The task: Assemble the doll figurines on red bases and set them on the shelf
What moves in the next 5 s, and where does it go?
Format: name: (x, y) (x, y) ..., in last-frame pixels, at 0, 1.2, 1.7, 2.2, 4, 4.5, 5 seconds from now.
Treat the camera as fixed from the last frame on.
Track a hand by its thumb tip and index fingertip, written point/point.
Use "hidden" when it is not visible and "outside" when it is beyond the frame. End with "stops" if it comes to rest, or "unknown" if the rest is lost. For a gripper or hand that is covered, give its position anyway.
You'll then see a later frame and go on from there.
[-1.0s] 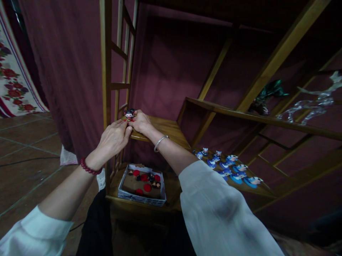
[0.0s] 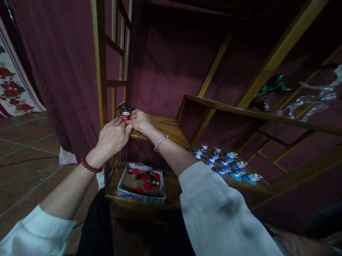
left hand: (131, 127)/(129, 125) (132, 130)/(134, 127) (136, 142)/(140, 137) (141, 156)/(142, 155) (147, 189)/(147, 189) unknown
right hand: (126, 122)/(130, 115) (133, 119)/(134, 115) (138, 130)/(133, 125) (141, 147)/(133, 146) (152, 183)/(150, 176) (152, 179)/(150, 173) unknown

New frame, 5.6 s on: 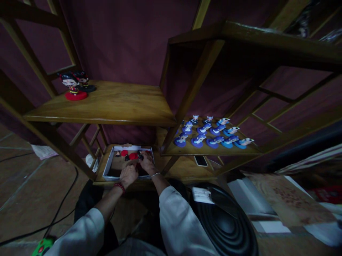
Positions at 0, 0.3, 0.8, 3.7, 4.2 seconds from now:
left hand: (136, 169)/(137, 165) (134, 170)/(136, 158) (135, 167)/(137, 165) unknown

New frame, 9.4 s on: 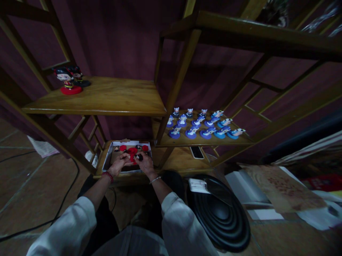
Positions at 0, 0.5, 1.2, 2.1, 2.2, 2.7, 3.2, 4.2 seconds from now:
left hand: (132, 157)/(130, 157) (133, 158)/(130, 159) (133, 160)/(130, 161) (134, 160)/(131, 160) (134, 159)/(131, 160) (134, 157)/(132, 158) (136, 159)/(136, 158) (134, 165)/(136, 162)

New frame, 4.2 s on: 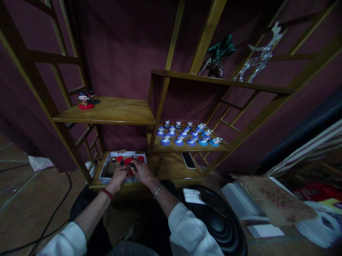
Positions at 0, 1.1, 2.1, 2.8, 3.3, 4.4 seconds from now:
doll figurine with hair buns on red base: (131, 167) (129, 166) (128, 164) (125, 157) (124, 154) (122, 152)
left hand: (130, 171)/(132, 168) (127, 168)/(128, 166) (127, 167)/(128, 163) (123, 159)/(125, 156) (123, 157)/(124, 154) (123, 159)/(123, 151)
right hand: (133, 168)/(130, 164) (129, 168)/(128, 160) (129, 165)/(127, 158) (125, 166)/(126, 155) (124, 162)/(125, 153) (123, 157)/(122, 152)

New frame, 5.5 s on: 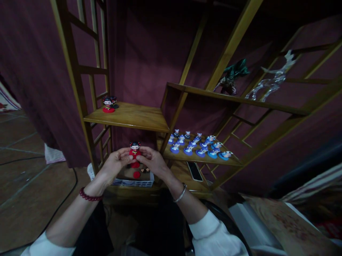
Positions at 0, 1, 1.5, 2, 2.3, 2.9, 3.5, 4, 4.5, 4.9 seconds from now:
doll figurine with hair buns on red base: (135, 150) (135, 129) (136, 114) (131, 108) (130, 105) (127, 103) stops
left hand: (136, 157)/(134, 150) (135, 138)/(133, 130) (134, 121)/(131, 116) (129, 117)/(129, 111) (131, 116)/(129, 111) stops
right hand: (136, 157)/(135, 150) (134, 139)/(135, 131) (133, 124)/(134, 117) (129, 116)/(132, 111) (129, 112)/(130, 108) (127, 109)/(129, 106) stops

